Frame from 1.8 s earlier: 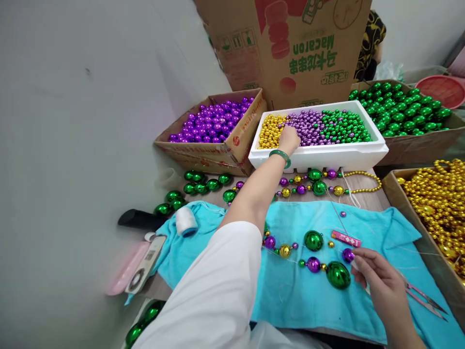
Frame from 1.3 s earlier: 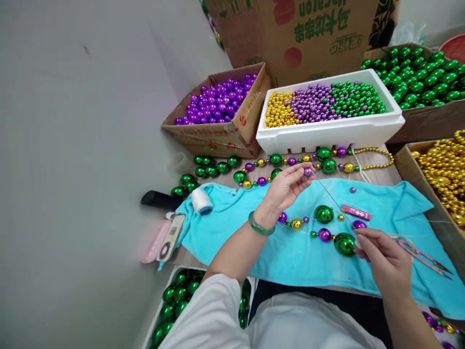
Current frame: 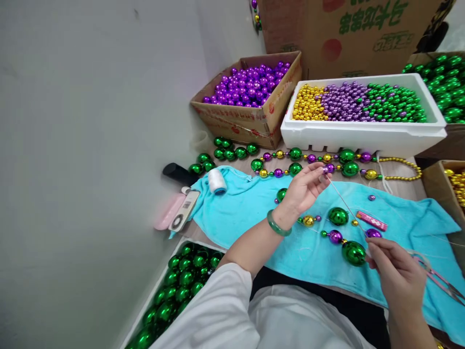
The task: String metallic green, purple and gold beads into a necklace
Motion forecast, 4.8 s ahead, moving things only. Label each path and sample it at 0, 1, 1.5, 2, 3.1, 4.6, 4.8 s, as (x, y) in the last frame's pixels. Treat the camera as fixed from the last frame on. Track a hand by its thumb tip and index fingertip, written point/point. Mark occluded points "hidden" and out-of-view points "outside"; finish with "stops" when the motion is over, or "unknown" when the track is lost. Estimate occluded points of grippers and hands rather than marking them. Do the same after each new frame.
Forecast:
long thin beading needle: (349, 211) hidden hidden hidden (342, 226) (350, 222) (351, 220)
small light purple bead: (325, 171) (379, 201) (384, 223) hidden (358, 246) (361, 242) (362, 240)
large gold bead: hidden hidden hidden outside (314, 187) (330, 194) (330, 193)
left hand: (323, 170)/(322, 166) (362, 202)/(351, 177) outside outside (308, 182)/(316, 183) (329, 194)/(331, 186) (332, 198)/(331, 183)
right hand: (367, 246)/(368, 241) (379, 232)/(372, 234) (403, 236)/(374, 224) (405, 240)/(393, 238) (360, 258)/(361, 254) (364, 253)/(364, 249) (364, 250)/(365, 247)

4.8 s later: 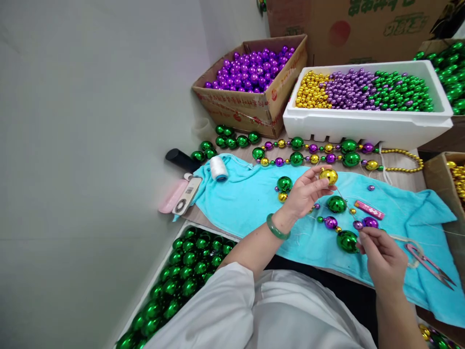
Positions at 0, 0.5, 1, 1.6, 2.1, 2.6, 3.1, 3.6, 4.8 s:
long thin beading needle: (347, 207) (349, 207) (350, 209) (350, 195) (373, 197) (396, 191) (339, 194) (333, 196) (326, 183)
small light purple bead: (357, 225) (359, 223) (359, 226) (362, 223) (379, 222) (402, 226) (357, 223) (352, 223) hidden
large gold bead: (328, 177) (333, 176) (334, 181) (357, 211) (380, 209) (400, 209) (351, 210) (344, 210) (329, 229)
left hand: (330, 181)/(330, 169) (331, 180)/(336, 168) (332, 187)/(338, 172) (344, 212)/(359, 193) (387, 99)/(388, 102) (399, 98)/(407, 109) (315, 165)/(320, 158) (312, 168)/(314, 161) (332, 180)/(333, 185)
right hand: (358, 235)/(359, 231) (361, 233)/(362, 229) (361, 236)/(361, 231) (365, 229)/(363, 228) (386, 227)/(382, 226) (397, 230)/(404, 225) (358, 229)/(358, 227) (354, 230)/(354, 228) (349, 219)/(346, 212)

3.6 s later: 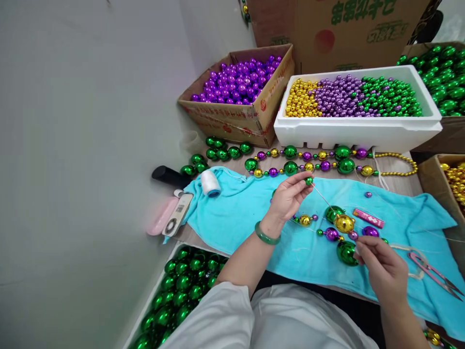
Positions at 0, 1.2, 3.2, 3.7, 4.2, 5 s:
long thin beading needle: (331, 208) (323, 200) hidden (334, 209) (327, 196) (318, 203)
partly strung bead necklace: (312, 226) (312, 226) (277, 205) (279, 214) stops
small light purple bead: (353, 236) hidden (290, 219) (288, 226) stops
large gold bead: (344, 224) (330, 245) (299, 221) (298, 228) stops
small green bead: (309, 181) hidden (309, 222) (310, 230) stops
left hand: (308, 182)/(309, 175) (329, 197)/(330, 200) (264, 217)/(268, 209) (242, 129)/(245, 127) (260, 98)/(263, 93) (283, 171)/(290, 165)
right hand: (356, 245)/(356, 243) (349, 234)/(346, 225) unknown

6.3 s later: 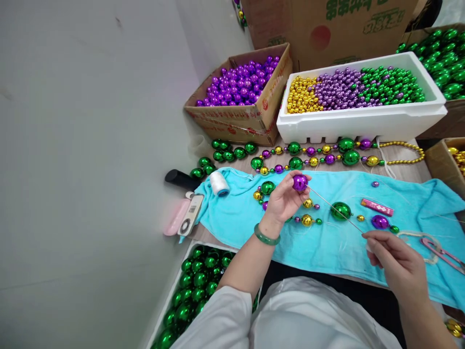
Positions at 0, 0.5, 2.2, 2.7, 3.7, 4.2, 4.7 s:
long thin beading needle: (336, 209) (336, 210) (367, 184) (351, 196) (334, 205) (327, 199) (320, 194)
large purple bead: (300, 182) (300, 183) (379, 206) (368, 218) (348, 225) (341, 219) (334, 214)
small gold bead: hidden hidden hidden (323, 155) (340, 212) (334, 207) (327, 203)
large green bead: hidden hidden hidden hidden hidden (201, 166) (235, 153)
right hand: (368, 240)/(364, 238) (370, 241)/(365, 239) (381, 217)/(380, 219) (376, 229)/(374, 230) (352, 239)/(353, 236) unknown

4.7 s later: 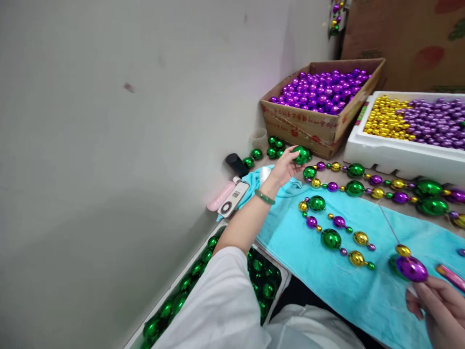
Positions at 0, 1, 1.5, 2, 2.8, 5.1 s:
long thin beading needle: (395, 236) (401, 260) (404, 256) (412, 258) hidden hidden
partly strung bead necklace: (332, 231) (332, 231) (332, 231) (332, 231) (332, 231) (345, 238)
small green bead: (371, 266) (371, 266) (371, 266) (371, 266) hidden (360, 263)
large purple bead: (411, 269) (419, 292) (423, 289) (425, 285) (431, 304) (376, 274)
small gold bead: (403, 250) (403, 268) (407, 265) (411, 264) hidden (396, 285)
large green bead: (301, 155) (382, 210) (383, 210) (399, 229) (435, 280) (420, 294)
left hand: (297, 152)/(299, 148) (379, 207)/(383, 206) (388, 213)/(388, 209) (438, 260)/(406, 219) (455, 275)/(460, 276) (369, 284)/(367, 276)
right hand: (412, 287)/(414, 283) (441, 318)/(433, 317) (446, 316)/(436, 314) (444, 310)/(435, 307) (444, 316)/(434, 306) unknown

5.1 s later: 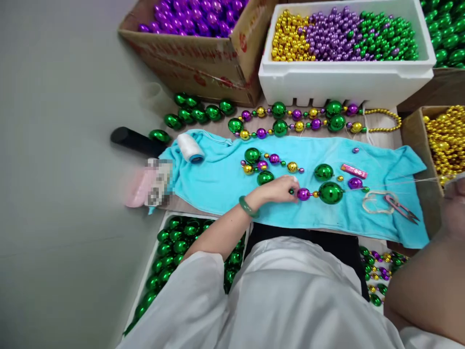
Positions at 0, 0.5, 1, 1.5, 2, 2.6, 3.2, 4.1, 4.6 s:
long thin beading needle: hidden hidden hidden (370, 150) (372, 146) (357, 149) (357, 148) (365, 163) hidden
large gold bead: hidden (279, 189) (273, 180) stops
small green bead: (291, 191) (288, 190) (283, 181) stops
large purple bead: (303, 194) (297, 192) (292, 183) stops
small gold bead: (315, 194) (308, 194) (302, 185) stops
large green bead: (331, 193) (321, 194) (318, 186) stops
small light purple bead: hidden hidden hidden hidden hidden (350, 97) (356, 103) (366, 129) hidden
left hand: (298, 203)/(298, 198) (264, 186)/(269, 183) (266, 171)/(270, 163) (315, 46)/(318, 48) (329, 44)/(336, 34) (351, 92)/(358, 91) (357, 104)/(362, 97) (364, 131)/(398, 120) (405, 176)/(419, 180)

